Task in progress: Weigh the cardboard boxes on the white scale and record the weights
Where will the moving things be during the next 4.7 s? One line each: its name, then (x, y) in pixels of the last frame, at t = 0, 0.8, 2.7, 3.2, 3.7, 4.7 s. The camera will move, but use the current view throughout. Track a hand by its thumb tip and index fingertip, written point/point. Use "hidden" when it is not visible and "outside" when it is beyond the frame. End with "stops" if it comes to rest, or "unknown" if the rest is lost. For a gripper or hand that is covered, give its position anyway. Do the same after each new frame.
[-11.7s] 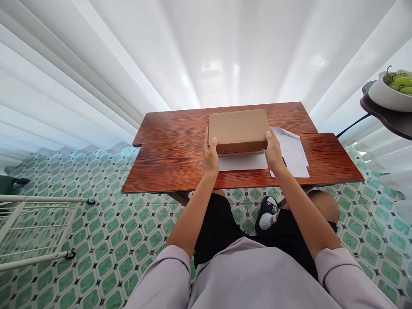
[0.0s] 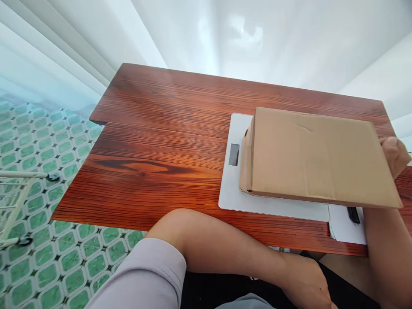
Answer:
brown cardboard box: (315, 158) (315, 158) (307, 159) (304, 158) (300, 151) (128, 153)
left hand: (318, 300)/(320, 308) (314, 284)/(308, 285) (272, 161)/(250, 126) (268, 163)/(252, 127) (247, 160)/(240, 119) outside/(10, 144)
right hand: (395, 136)/(374, 154) (368, 142)/(357, 153) (389, 175)/(361, 149) unknown

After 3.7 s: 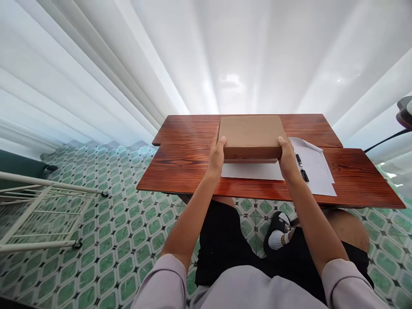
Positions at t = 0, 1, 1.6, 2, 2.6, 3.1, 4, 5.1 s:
brown cardboard box: (252, 137) (182, 148) (183, 151) stops
black and silver pen: (301, 167) (301, 167) (301, 167) (301, 167) (301, 167) (301, 167) (312, 156) (327, 157)
left hand: (224, 137)/(222, 126) (147, 155)/(146, 144) (151, 159)/(150, 146) (152, 160)/(147, 150) (188, 133)/(166, 106) (316, 194)/(343, 197) (319, 207)/(326, 206) (321, 205)/(324, 206)
right hand: (278, 137)/(273, 128) (197, 144)/(196, 133) (197, 147)/(197, 137) (196, 145)/(202, 137) (256, 130)/(255, 121) (299, 148)/(304, 149) (313, 150)/(308, 149) (304, 157)/(310, 164)

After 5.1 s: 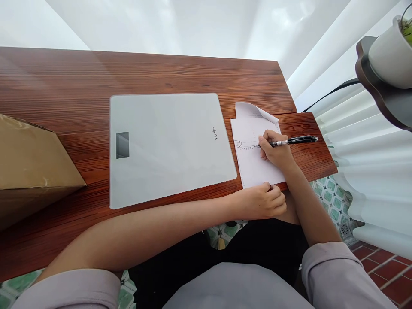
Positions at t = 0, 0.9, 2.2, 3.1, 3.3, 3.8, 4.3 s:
brown cardboard box: (31, 170) (31, 170) (31, 170) (31, 170) (31, 170) (31, 170) outside
black and silver pen: (288, 142) (287, 139) (264, 147) stops
left hand: (277, 204)/(279, 200) (276, 204)/(279, 200) (277, 203)/(280, 201) (257, 215)/(266, 209) (197, 233)/(206, 216) unknown
right hand: (258, 138)/(265, 147) (257, 139)/(265, 148) (269, 134)/(256, 130) (274, 133)/(263, 121) (279, 129)/(270, 118) (48, 132)/(14, 85) outside

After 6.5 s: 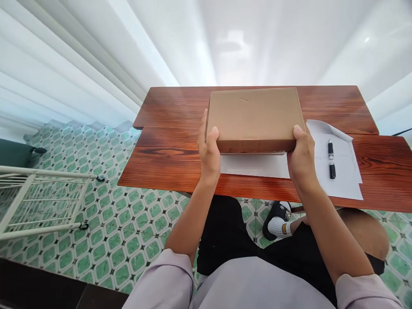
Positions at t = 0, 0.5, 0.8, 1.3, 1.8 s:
brown cardboard box: (255, 119) (273, 126) stops
left hand: (214, 129)/(213, 111) (236, 131)/(234, 112) (236, 132)/(233, 114) (237, 131)/(234, 114) (235, 128)/(226, 107)
right hand: (295, 129)/(285, 115) (313, 133)/(301, 127) (312, 134)/(300, 126) (315, 133)/(300, 128) (332, 129)/(315, 117)

